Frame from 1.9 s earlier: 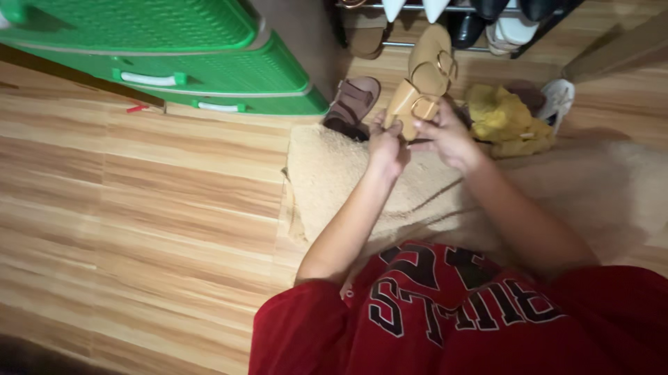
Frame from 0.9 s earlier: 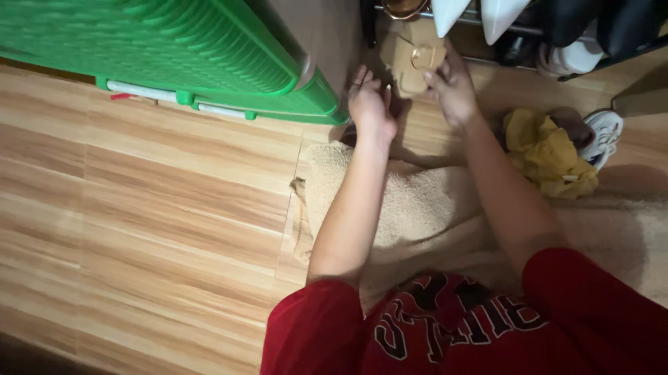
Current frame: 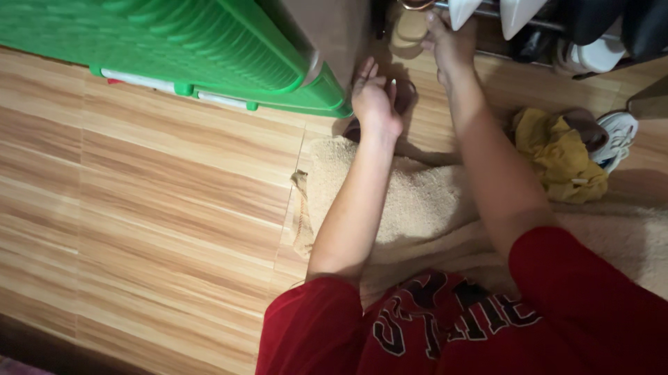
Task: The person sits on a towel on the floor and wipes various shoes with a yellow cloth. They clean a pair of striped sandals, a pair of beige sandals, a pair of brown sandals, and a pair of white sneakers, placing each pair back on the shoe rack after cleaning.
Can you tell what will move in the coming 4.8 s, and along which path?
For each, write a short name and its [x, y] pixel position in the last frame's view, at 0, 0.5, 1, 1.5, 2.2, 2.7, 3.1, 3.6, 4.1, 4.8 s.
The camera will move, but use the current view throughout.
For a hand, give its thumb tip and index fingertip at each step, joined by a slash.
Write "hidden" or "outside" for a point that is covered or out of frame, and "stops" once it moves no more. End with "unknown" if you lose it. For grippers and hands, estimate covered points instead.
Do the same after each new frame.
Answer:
beige buckled sandal: [410, 29] [424, 33] stops
brown strap sandal: [400, 99] [400, 99] [400, 99] [428, 109] [492, 115] [502, 97] [512, 96] [523, 108] [532, 107] [542, 134]
yellow cloth: [558, 155] [558, 155] [558, 155] [558, 155] [558, 155] [541, 136] [592, 140] [541, 124] [537, 127] [587, 81]
left hand: [381, 82]/[372, 58] [383, 81]/[378, 57] [391, 63]/[390, 47] [406, 75]/[401, 61] [480, 92]/[490, 103] [483, 80]/[491, 79] [489, 76]/[499, 74] [492, 91]/[504, 84] [496, 84]/[504, 77] [504, 95]/[514, 83]
right hand: [430, 15]/[435, 15] [438, 61]/[445, 44] [378, 128]/[384, 121] [417, 119]/[431, 102] [501, 152]/[504, 124] [530, 154]/[535, 121] [596, 157]/[592, 112] [548, 136]/[532, 112] [542, 141]/[529, 116] [591, 122]/[590, 83]

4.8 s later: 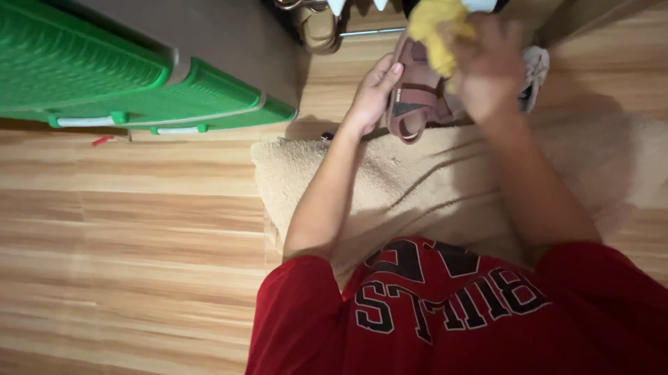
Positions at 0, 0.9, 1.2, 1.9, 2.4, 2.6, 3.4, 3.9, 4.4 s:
brown strap sandal: [416, 83] [410, 68] [377, 74] [414, 72] [388, 72] stops
brown strap sandal: [449, 107] [449, 107] [449, 107] [449, 107] [463, 96] [462, 94] [422, 78] [426, 71] [422, 62]
yellow cloth: [438, 29] [422, 87] [491, 55] [528, 63] [543, 72] [559, 70] [451, 69] [463, 56] [448, 92]
left hand: [400, 63]/[411, 51] [384, 61]/[395, 55] [361, 63]/[360, 64] [374, 67]/[389, 39] [431, 112]/[416, 92] [431, 110]/[428, 94] [401, 100]/[402, 86] [402, 95]/[402, 80] [395, 95]/[398, 95]
right hand: [466, 64]/[444, 31] [453, 106]/[425, 98] [510, 61]/[488, 33] [545, 59]/[526, 25] [563, 43]/[560, 17] [610, 10]/[609, 6] [437, 80]/[443, 53] [468, 76]/[460, 54] [459, 99]/[450, 72]

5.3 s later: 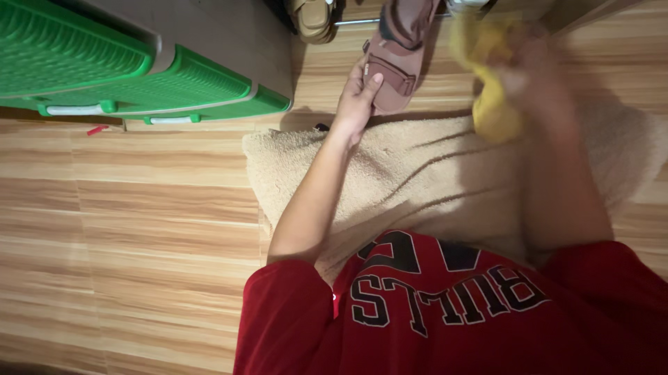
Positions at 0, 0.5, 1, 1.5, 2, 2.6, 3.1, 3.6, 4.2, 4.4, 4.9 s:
brown strap sandal: [367, 49] [367, 49] [367, 49] [367, 49] [367, 49] [367, 49] [367, 49] [358, 89] [274, 64] [261, 56] [259, 64]
brown strap sandal: [400, 50] [395, 58] [390, 70] [393, 80] [386, 73] [391, 52] [406, 67] [381, 44] [356, 9] [350, 9] [340, 10]
yellow cloth: [491, 78] [417, 79] [452, 49] [424, 33] [419, 34] [458, 94] stops
left hand: [380, 74]/[372, 55] [389, 71]/[398, 63] [361, 64]/[410, 63] [374, 63]/[409, 68] [362, 59]/[408, 65] [405, 95]/[383, 75] [375, 93]/[333, 34] [356, 91]/[353, 93] [303, 89]/[298, 81] stops
right hand: [490, 62]/[490, 56] [415, 77]/[418, 54] [457, 47]/[465, 16] [443, 50]/[420, 25] [418, 33]/[427, 13] [453, 43]/[458, 42] [453, 64]/[444, 53] [415, 75]/[409, 60] [375, 25]/[381, 6] [369, 17]/[378, 1] [359, 16]/outside

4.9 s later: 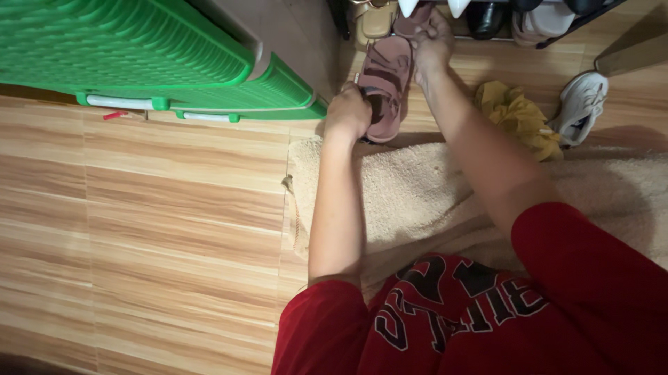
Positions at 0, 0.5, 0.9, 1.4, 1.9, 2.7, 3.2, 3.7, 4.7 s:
brown strap sandal: [385, 89] [388, 84] [422, 73] [440, 45] [427, 23] [411, 25] [410, 16] [395, 7] [439, 15]
brown strap sandal: [413, 21] [421, 9] [421, 9] hidden hidden hidden hidden hidden hidden
white sneaker with navy logo: [581, 107] [581, 107] [581, 107] [581, 107] [581, 107] [581, 107] [581, 107] [581, 107] [583, 90]
left hand: [361, 100]/[353, 92] [363, 98]/[356, 91] [400, 91]/[391, 83] [421, 87]/[408, 61] [419, 88]/[404, 54] [400, 56]/[385, 4] [390, 30]/outside [376, 17]/[362, 6] [501, 87]/[507, 75]
right hand: [418, 26]/outside [430, 39]/[443, 19] [424, 109]/[430, 83] [442, 66]/[459, 44] [432, 20]/[456, 3] [412, 18]/outside [424, 15]/[436, 7] [386, 10]/outside [599, 70]/[592, 52]

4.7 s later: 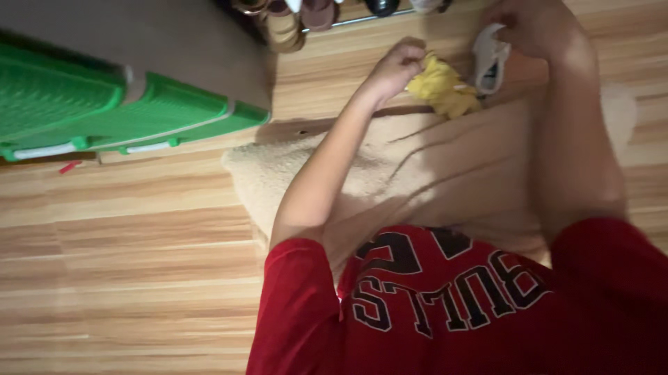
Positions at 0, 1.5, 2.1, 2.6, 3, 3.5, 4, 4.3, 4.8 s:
yellow cloth: [443, 87] [443, 87] [428, 82] [467, 16] [388, 35] [392, 36] [404, 17] [465, 6] [445, 25]
white sneaker with navy logo: [491, 57] [403, 91] [387, 52] [389, 38] [392, 66] [395, 70] [394, 61] [400, 38] [385, 37]
left hand: [418, 65]/[422, 54] [380, 64]/[404, 77] [378, 65]/[367, 44] [399, 79]/[373, 30] [397, 85]/[386, 44] [402, 84]/[391, 54] [403, 82]/[385, 31] [398, 74]/[376, 30] [363, 43]/[374, 32]
right hand: [495, 36]/[487, 21] [418, 73]/[407, 65] [421, 100]/[422, 52] [484, 27]/outside [403, 46]/[390, 27] [416, 41]/[390, 36] [427, 45]/[395, 35] [491, 9]/outside [460, 36]/[455, 2]

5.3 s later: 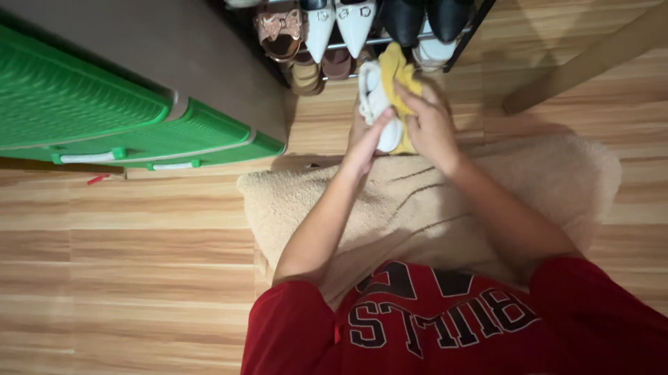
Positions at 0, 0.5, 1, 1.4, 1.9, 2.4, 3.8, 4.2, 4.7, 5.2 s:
yellow cloth: [401, 89] [409, 83] [428, 100] [385, 89] [407, 143] [399, 137] stops
white sneaker with navy logo: [379, 102] [384, 115] [382, 112] [381, 124] [378, 115] [327, 71] outside outside hidden hidden
left hand: [382, 106]/[371, 89] [376, 106]/[383, 102] [371, 104]/[390, 104] [374, 104]/[386, 100] [370, 112]/[372, 102] [321, 105]/[281, 61] outside [190, 23]/outside [255, 178]/[256, 164] [272, 233]/[280, 225]
right hand: [412, 113]/[395, 81] [423, 105]/[399, 81] [443, 108]/[421, 90] [413, 108]/[389, 102] [408, 125]/[401, 108] [342, 182]/[322, 147] outside [355, 53]/[328, 25] [422, 154]/[421, 151] [422, 173]/[430, 168]

